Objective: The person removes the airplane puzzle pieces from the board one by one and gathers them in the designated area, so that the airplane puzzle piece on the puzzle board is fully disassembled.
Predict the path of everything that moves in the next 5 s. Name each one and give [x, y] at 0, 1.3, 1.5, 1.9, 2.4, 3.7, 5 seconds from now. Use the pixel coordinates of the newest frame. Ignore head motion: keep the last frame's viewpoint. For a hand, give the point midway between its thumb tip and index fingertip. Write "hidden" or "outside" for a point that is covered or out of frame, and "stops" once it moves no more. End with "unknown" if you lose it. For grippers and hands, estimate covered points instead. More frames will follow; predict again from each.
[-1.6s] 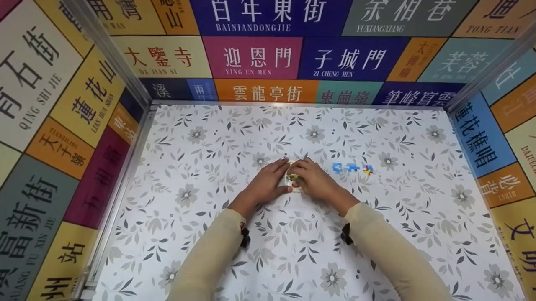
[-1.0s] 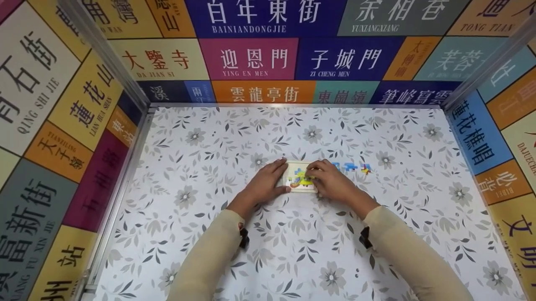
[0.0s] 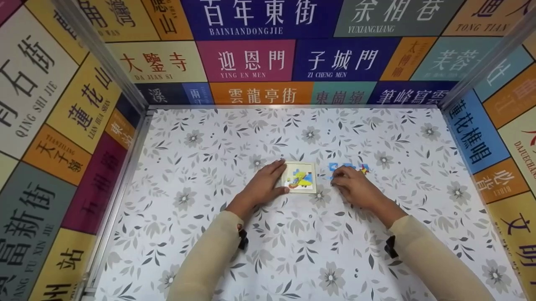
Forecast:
right hand: [339, 181] [339, 180] [339, 180] [337, 178] [314, 177] [298, 174] [299, 173]

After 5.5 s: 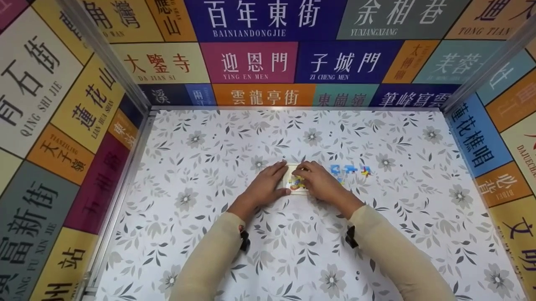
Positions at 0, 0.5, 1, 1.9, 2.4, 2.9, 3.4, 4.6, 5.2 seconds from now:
yellow puzzle piece with blue patches: [299, 176] [303, 174] [313, 175] [346, 178] [352, 181] [351, 181] [351, 181] hidden [352, 182]
right hand: [302, 173] [306, 174] [319, 177] [349, 181] [356, 184] [355, 183] [355, 183] [325, 177] [311, 179]

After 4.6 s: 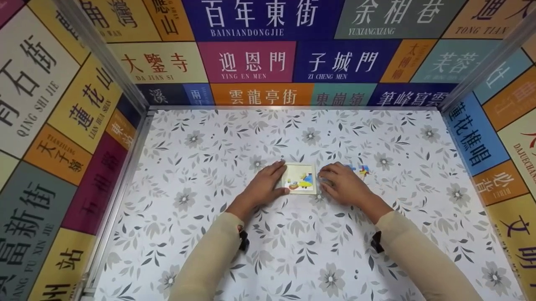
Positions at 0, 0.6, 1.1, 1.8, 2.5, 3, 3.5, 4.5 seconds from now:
mostly blue puzzle piece: [308, 178] [307, 179] [308, 179] [308, 179] [310, 178] [324, 180] [342, 181] [365, 183]
right hand: [324, 176] [309, 178] [308, 178] [308, 177] [313, 175] [326, 177] [346, 178] [366, 180]

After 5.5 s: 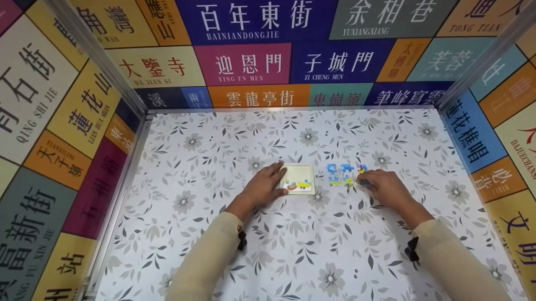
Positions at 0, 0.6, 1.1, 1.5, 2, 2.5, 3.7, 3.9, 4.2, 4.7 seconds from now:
right hand: [367, 179] [367, 179] [367, 179] [356, 177] [327, 177] [302, 179] [290, 182] stops

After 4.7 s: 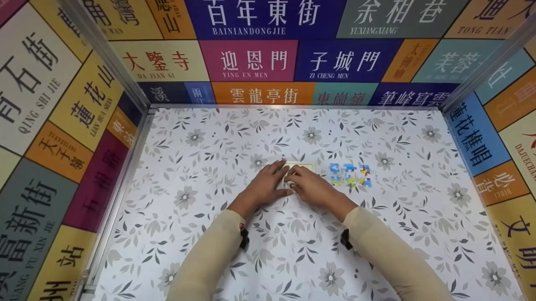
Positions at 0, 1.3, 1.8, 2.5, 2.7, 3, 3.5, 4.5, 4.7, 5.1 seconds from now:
white corner puzzle piece: [291, 184] [300, 183] [317, 188] [331, 193] [334, 195] [336, 196] [337, 196] hidden hidden hidden
right hand: [293, 181] [305, 184] [322, 189] [338, 195] [341, 196] [343, 197] [343, 197] [337, 195] [330, 194] [315, 187]

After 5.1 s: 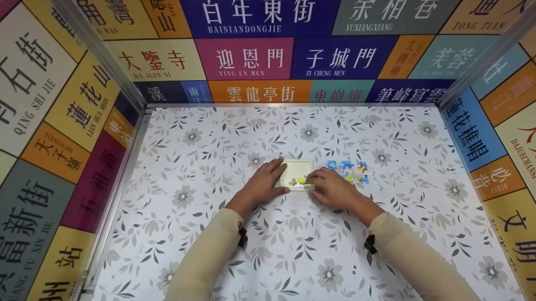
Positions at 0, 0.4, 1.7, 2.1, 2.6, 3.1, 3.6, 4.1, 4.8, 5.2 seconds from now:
white puzzle piece with orange and yellow: [296, 181] [296, 181] [296, 181] [296, 181] [297, 182] [296, 181] [297, 181] [303, 182] [322, 189] [334, 192]
right hand: [312, 184] [301, 178] [298, 178] [299, 178] [299, 179] [299, 180] [300, 180] [305, 179] [324, 186] [336, 188]

